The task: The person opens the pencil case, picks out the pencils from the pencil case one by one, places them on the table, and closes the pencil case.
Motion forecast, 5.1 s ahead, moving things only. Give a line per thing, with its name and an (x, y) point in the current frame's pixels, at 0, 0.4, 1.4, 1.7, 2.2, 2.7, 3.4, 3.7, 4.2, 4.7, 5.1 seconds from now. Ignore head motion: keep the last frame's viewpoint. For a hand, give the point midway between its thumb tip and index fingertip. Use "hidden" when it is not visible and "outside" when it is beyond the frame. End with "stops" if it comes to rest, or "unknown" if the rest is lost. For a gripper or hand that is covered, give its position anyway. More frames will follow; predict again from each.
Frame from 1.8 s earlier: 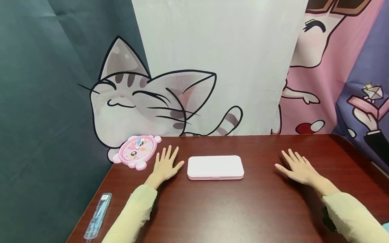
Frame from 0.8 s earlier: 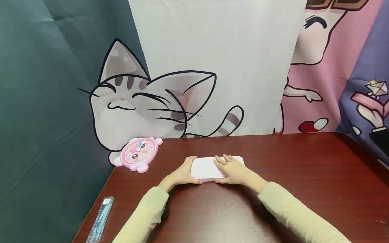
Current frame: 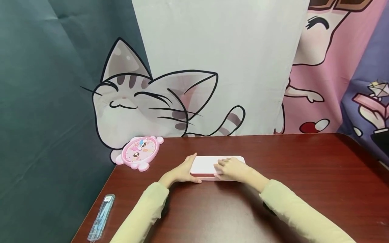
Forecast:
dark blue pencil: hidden hidden (216, 163) (224, 160) (263, 157) (271, 159) stops
dark blue pencil: hidden hidden hidden hidden hidden hidden hidden hidden (216, 162) (217, 162) (236, 160)
left hand: (198, 167) (193, 158) (196, 162) (196, 162) unknown
right hand: (217, 170) (238, 146) (233, 170) (244, 162) (280, 158) (288, 160) (281, 159) (252, 161) (230, 164) (232, 164) (249, 161)

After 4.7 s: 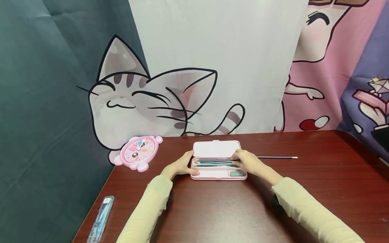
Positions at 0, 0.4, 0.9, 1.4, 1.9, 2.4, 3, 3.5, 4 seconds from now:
dark blue pencil: (218, 161) (237, 159) (269, 158) (272, 159) stops
dark blue pencil: hidden hidden hidden hidden hidden hidden (217, 159) (221, 157) (259, 153)
right hand: (233, 163) (249, 160) (286, 160) (287, 162) (287, 161) (258, 163) (228, 165) (239, 159) (275, 157)

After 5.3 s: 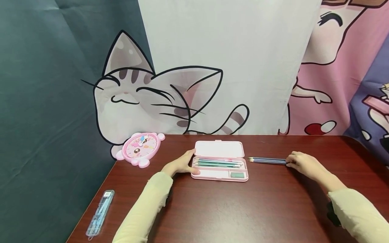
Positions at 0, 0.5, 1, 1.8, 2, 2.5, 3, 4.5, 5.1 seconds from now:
light blue pencil: hidden hidden (218, 160) (226, 159) (242, 161) (275, 162) (275, 164) stops
blue patterned pencil: hidden hidden hidden hidden hidden hidden hidden (219, 162) (238, 156)
right hand: (288, 166) (262, 163) (232, 165) (249, 162) (260, 163) (294, 167) (292, 168) (232, 165) (252, 159)

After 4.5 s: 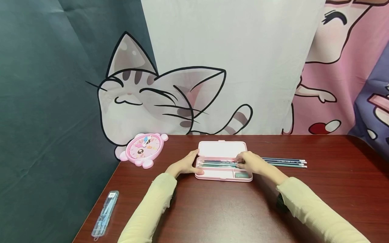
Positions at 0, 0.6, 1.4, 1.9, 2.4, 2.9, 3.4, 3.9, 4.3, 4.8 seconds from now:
blue patterned pencil: (222, 162) (242, 156) (282, 166) stops
teal pencil: hidden hidden hidden hidden hidden hidden (222, 165) (225, 162) (248, 157) (276, 163)
right hand: (236, 165) (256, 159) (299, 170) (298, 170) (297, 170) (273, 168) (237, 167) (240, 163) (264, 160) (292, 166)

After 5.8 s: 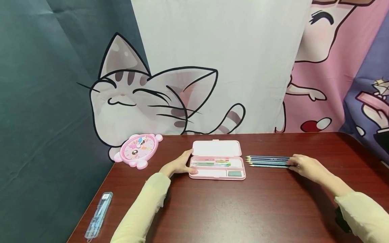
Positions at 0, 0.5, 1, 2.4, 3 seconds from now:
green pencil: hidden hidden (215, 165) (272, 167) (272, 168)
right hand: (289, 169) (251, 165) (231, 168) (292, 170) (291, 172)

